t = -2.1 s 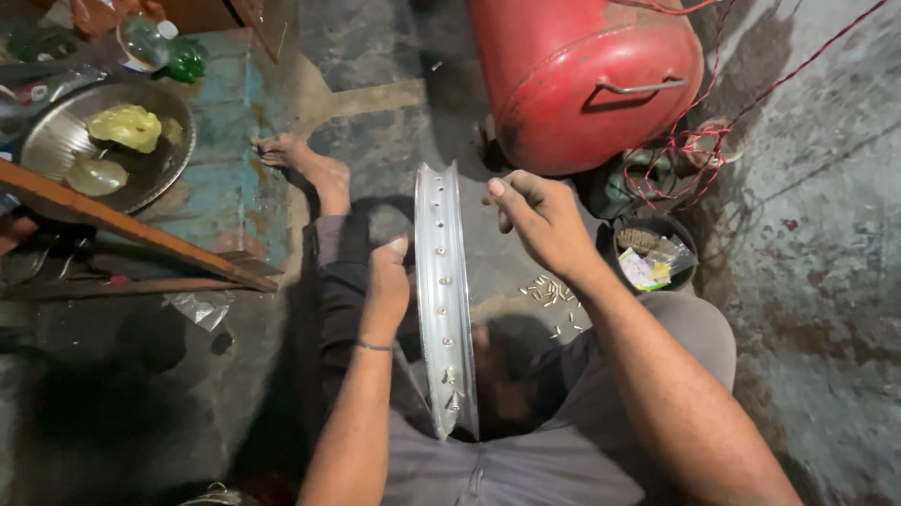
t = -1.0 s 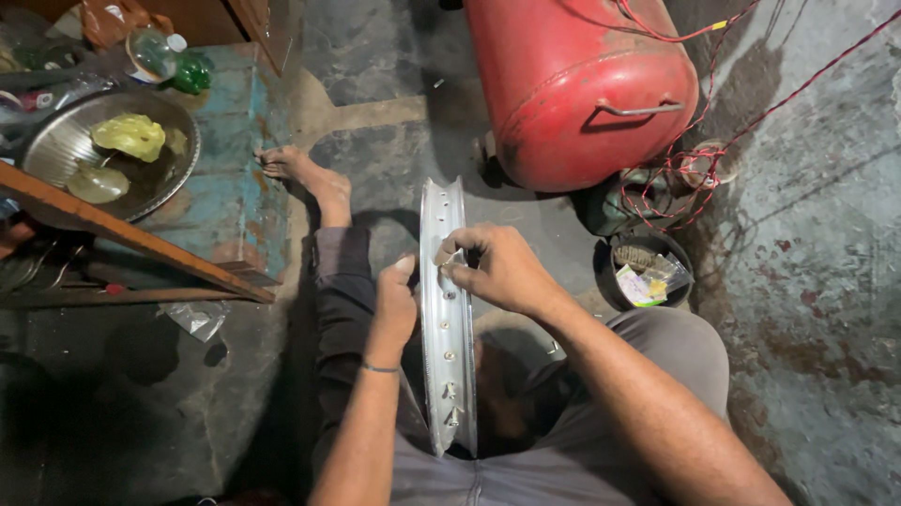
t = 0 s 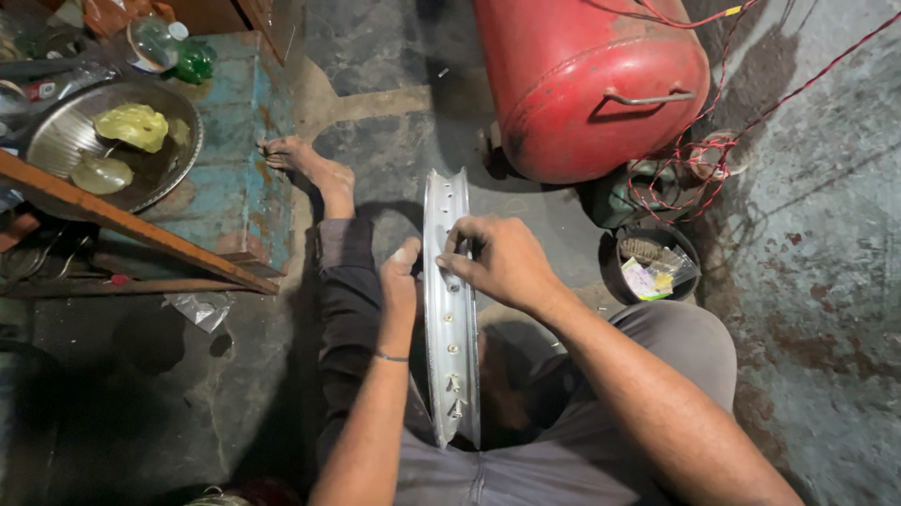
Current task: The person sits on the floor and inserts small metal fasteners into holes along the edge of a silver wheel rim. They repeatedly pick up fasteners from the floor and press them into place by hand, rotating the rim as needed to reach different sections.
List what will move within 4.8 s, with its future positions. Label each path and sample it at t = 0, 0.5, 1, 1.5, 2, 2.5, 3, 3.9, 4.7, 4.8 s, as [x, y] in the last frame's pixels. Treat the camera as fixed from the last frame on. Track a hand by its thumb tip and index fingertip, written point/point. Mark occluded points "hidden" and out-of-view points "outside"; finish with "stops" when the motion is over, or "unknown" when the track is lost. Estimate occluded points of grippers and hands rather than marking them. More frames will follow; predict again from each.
silver spoked wheel rim: [450, 306] [452, 305] [450, 305] [451, 306] [451, 306] [452, 307] [452, 306] [459, 289] stops
left hand: [415, 245]/[431, 250] [415, 242]/[431, 239] [411, 246]/[432, 240] [413, 254]/[432, 242] [412, 255]/[434, 245] [415, 254]/[437, 244] [414, 255]/[435, 246] [422, 296]/[430, 277] [418, 332]/[416, 324] [405, 317]/[405, 303]
right hand: [448, 267]/[453, 246] [450, 266]/[452, 248] [448, 268]/[451, 246] [448, 268]/[453, 250] [447, 269]/[452, 249] [449, 266]/[451, 249] [450, 273]/[449, 250] [491, 226]/[498, 217] [563, 297]/[564, 299] [570, 299]/[570, 301]

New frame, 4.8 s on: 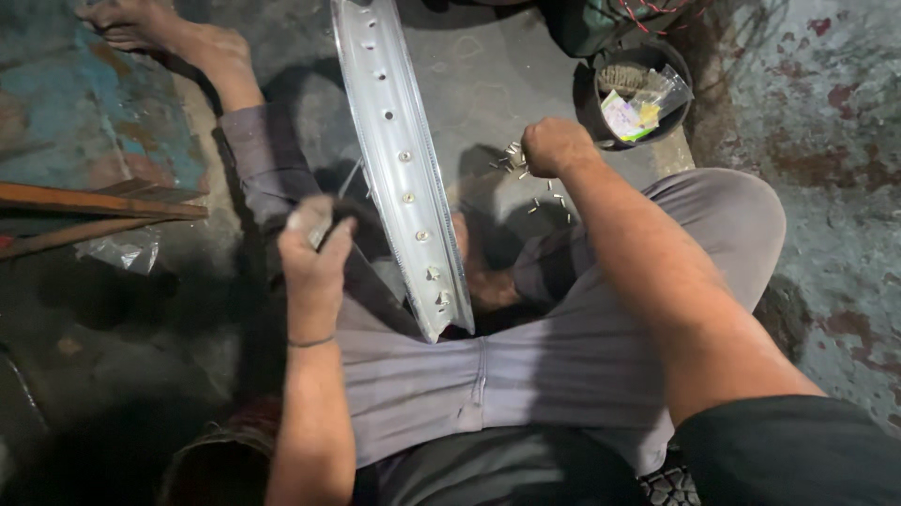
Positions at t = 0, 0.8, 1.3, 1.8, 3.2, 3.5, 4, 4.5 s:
silver spoked wheel rim: [404, 162] [412, 183] [422, 184] [418, 189] [416, 189] [410, 194] [410, 189] [404, 187]
small metal spoke nipple: hidden [474, 100] [452, 110] [448, 108] [449, 112] [447, 110] [392, 165] [386, 165]
left hand: [347, 218]/[342, 201] [384, 169]/[367, 127] [383, 130]/[397, 110] [371, 141]/[395, 144] [387, 151]/[395, 130] [399, 152]/[399, 133] [374, 156]/[388, 129] [349, 146]/[380, 138]
right hand: [541, 153]/[542, 154] [476, 120]/[480, 95] [454, 122]/[462, 95] [452, 122]/[460, 97] [453, 124]/[459, 98] [452, 123]/[458, 99] [406, 174]/[409, 129] [390, 189]/[397, 154]

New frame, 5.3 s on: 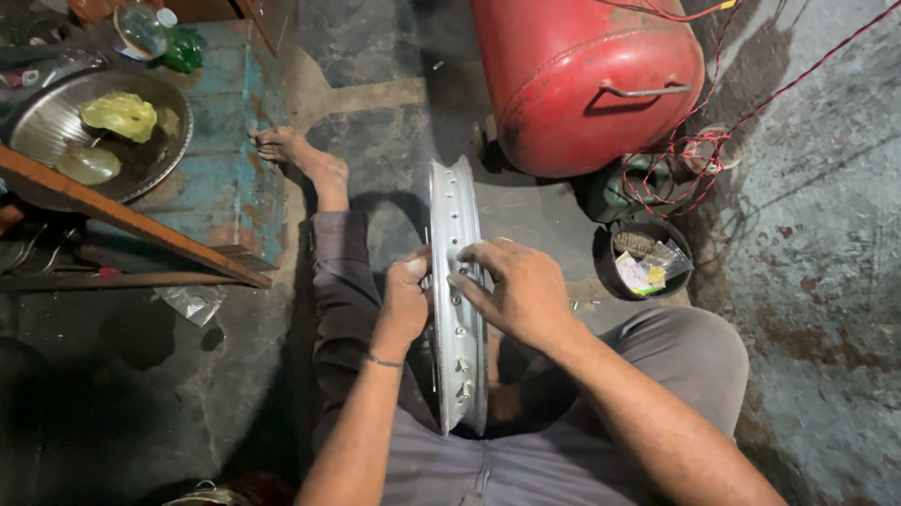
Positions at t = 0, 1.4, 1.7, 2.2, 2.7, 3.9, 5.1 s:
left hand: [432, 262]/[451, 254] [447, 267]/[449, 249] [463, 275]/[461, 253] [466, 265]/[459, 260] [459, 258]/[445, 234] [438, 239]/[460, 235] [440, 260]/[456, 243]
right hand: [455, 282]/[462, 264] [462, 274]/[471, 246] [486, 238]/[496, 218] [486, 240]/[493, 231] [475, 269]/[490, 243] [462, 271]/[473, 253] [461, 270]/[470, 258]

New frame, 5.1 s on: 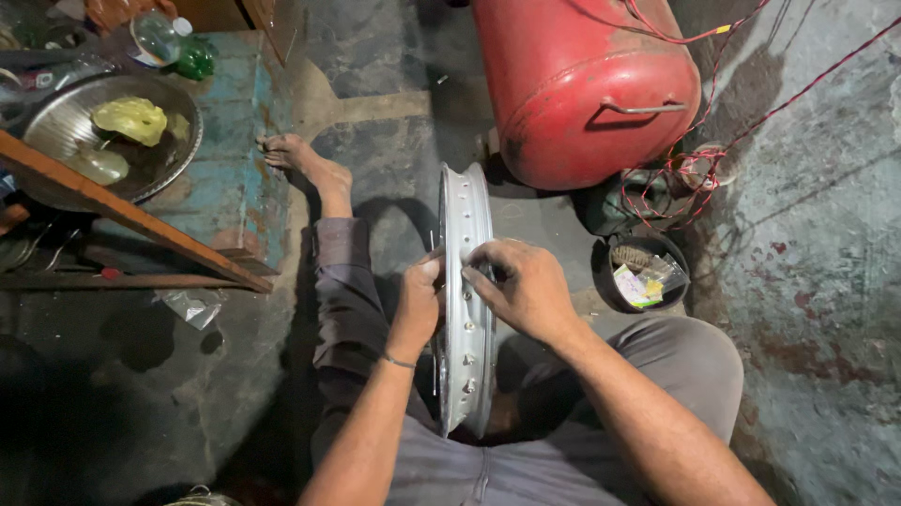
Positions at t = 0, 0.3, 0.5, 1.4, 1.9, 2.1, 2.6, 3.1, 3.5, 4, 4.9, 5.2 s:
left hand: [443, 266]/[459, 251] [434, 252]/[457, 245] [444, 263]/[458, 252] [433, 253]/[452, 243] [435, 250]/[458, 248] [447, 261]/[461, 245] [432, 243]/[409, 207] [419, 257]/[415, 246] [460, 295]/[476, 284] [460, 298]/[467, 286] [457, 306]/[472, 296] [470, 293]/[474, 298]
right hand: [465, 275]/[474, 264] [466, 277]/[475, 265] [465, 278]/[475, 263] [463, 280]/[473, 264] [468, 276]/[477, 259] [471, 276]/[476, 264] [523, 247]/[532, 240] [535, 294]/[538, 286] [508, 253]/[521, 241] [511, 244]/[524, 233] [522, 237]/[524, 229] [549, 252]/[538, 283]

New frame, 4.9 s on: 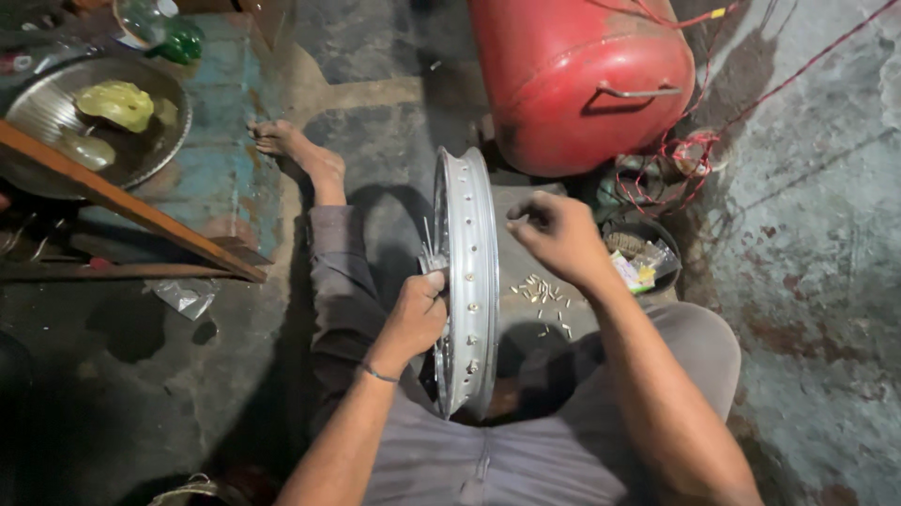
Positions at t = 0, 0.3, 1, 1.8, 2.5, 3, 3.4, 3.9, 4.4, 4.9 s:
silver spoked wheel rim: [469, 281] [463, 279] [443, 288] stops
left hand: [455, 291]/[471, 281] [469, 277]/[472, 283] [449, 284]/[464, 283] [443, 286]/[452, 275] [448, 305]/[464, 310] [444, 306]/[448, 301] [447, 306]/[461, 313] [449, 305]/[456, 307] stops
right hand: [521, 221]/[523, 214] [546, 237]/[535, 268] [494, 267]/[475, 286] [451, 252]/[435, 248] [479, 300]/[492, 297] [471, 300]/[475, 305] [477, 317]/[493, 322] [480, 320]/[495, 326] [469, 276]/[461, 276] [484, 318]/[496, 323]

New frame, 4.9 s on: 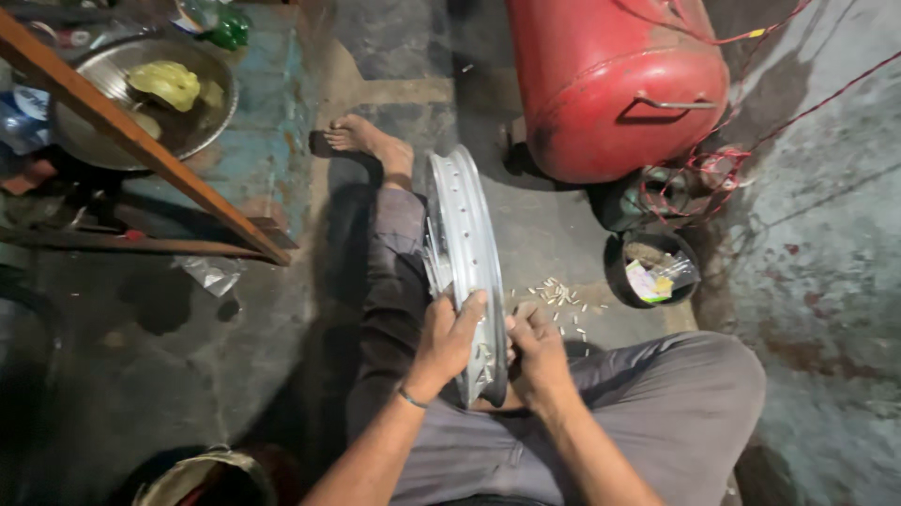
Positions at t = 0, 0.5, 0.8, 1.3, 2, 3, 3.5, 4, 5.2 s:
right hand: [511, 310]/[521, 316] [483, 255]/[474, 247] [511, 306]/[520, 306] [510, 297]/[514, 301] [514, 305]/[518, 308] [469, 247]/[463, 241] [491, 256]/[486, 249] [509, 302]/[511, 305] [506, 305]/[514, 309]

